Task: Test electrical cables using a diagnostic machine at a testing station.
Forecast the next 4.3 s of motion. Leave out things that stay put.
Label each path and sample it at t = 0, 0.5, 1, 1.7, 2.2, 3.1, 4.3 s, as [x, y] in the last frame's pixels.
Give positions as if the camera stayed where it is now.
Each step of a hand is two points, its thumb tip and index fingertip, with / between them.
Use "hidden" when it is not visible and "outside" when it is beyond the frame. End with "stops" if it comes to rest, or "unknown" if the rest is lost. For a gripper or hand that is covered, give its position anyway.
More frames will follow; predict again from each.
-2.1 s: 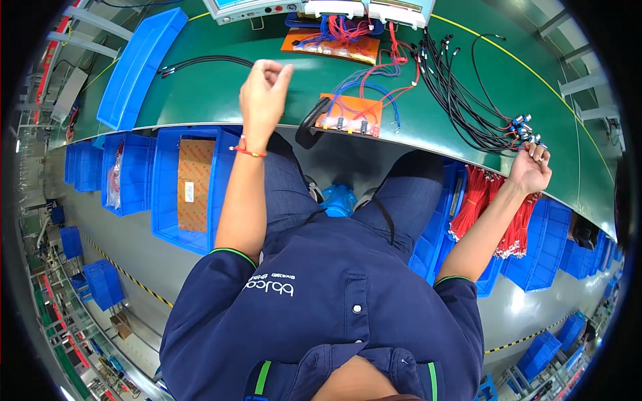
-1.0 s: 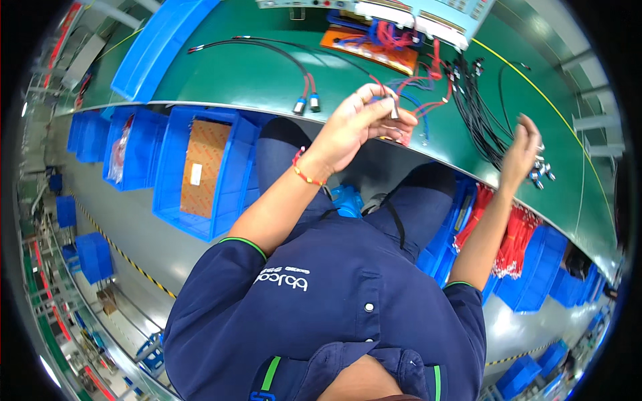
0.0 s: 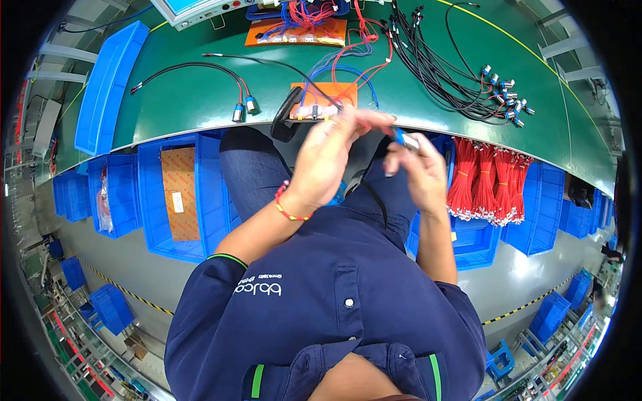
black cable with metal push-button switch: [304, 77] [303, 80] [339, 108] [385, 184] [397, 208] [390, 189] [456, 98]
left hand: [346, 108]/[379, 113] [372, 130]/[393, 133] [279, 87]/[302, 85] [335, 120]/[347, 128] [349, 132]/[358, 137] [346, 116]/[369, 129] [257, 67]/[244, 61]
right hand: [403, 153]/[394, 140] [382, 164]/[378, 141] [472, 156]/[461, 151] [505, 177]/[502, 175] [503, 176]/[500, 176] [503, 175]/[500, 173] [520, 114]/[517, 109]

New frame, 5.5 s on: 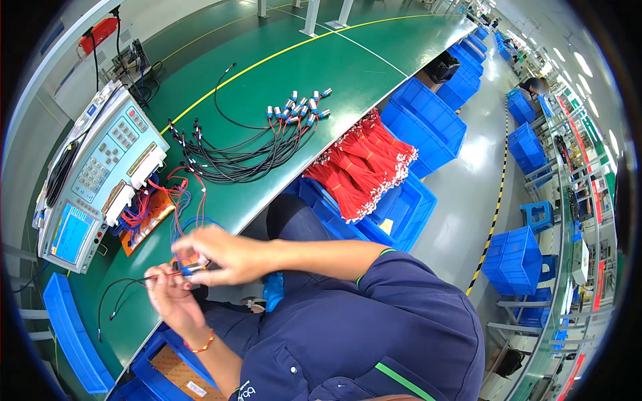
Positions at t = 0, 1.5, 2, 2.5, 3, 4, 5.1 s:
black cable with metal push-button switch: [130, 283] [290, 260] [283, 248] [288, 248] [290, 218] [267, 166] hidden
black cable with metal push-button switch: [108, 288] [108, 288] [108, 288] [108, 288] [108, 288] [112, 291] [181, 277]
left hand: [155, 278]/[157, 274] [230, 257]/[242, 254] [227, 251]/[233, 245] [213, 254]/[233, 246] [235, 247]/[246, 245] [157, 291]/[157, 296] [172, 281]/[178, 269]
right hand: [199, 269]/[184, 245] [351, 160]/[348, 157] [346, 159]/[345, 159] [355, 156]/[356, 156] [372, 144]/[370, 141] [346, 89]/[343, 85] [279, 216]/[269, 210]

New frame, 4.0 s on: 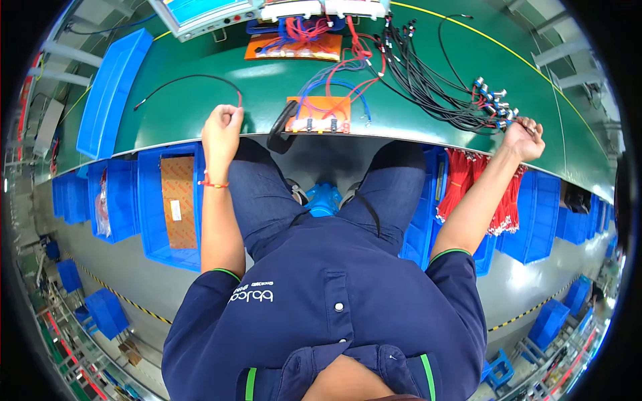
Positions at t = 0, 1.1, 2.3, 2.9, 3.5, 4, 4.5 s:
black cable with metal push-button switch: [195, 75] [296, 120] [386, 207] [387, 202] [409, 213] [449, 120] hidden
left hand: [242, 110]/[236, 113] [280, 114]/[297, 109] [347, 140]/[359, 148] [345, 130]/[359, 146] [362, 151]/[368, 166] [429, 100]/[422, 73] [419, 104]/[420, 87]
right hand: [536, 136]/[537, 131] [428, 163]/[421, 149] [497, 187]/[495, 187] [497, 187]/[494, 190] [510, 202]/[508, 202] [528, 151]/[527, 143] [520, 126]/[516, 120]

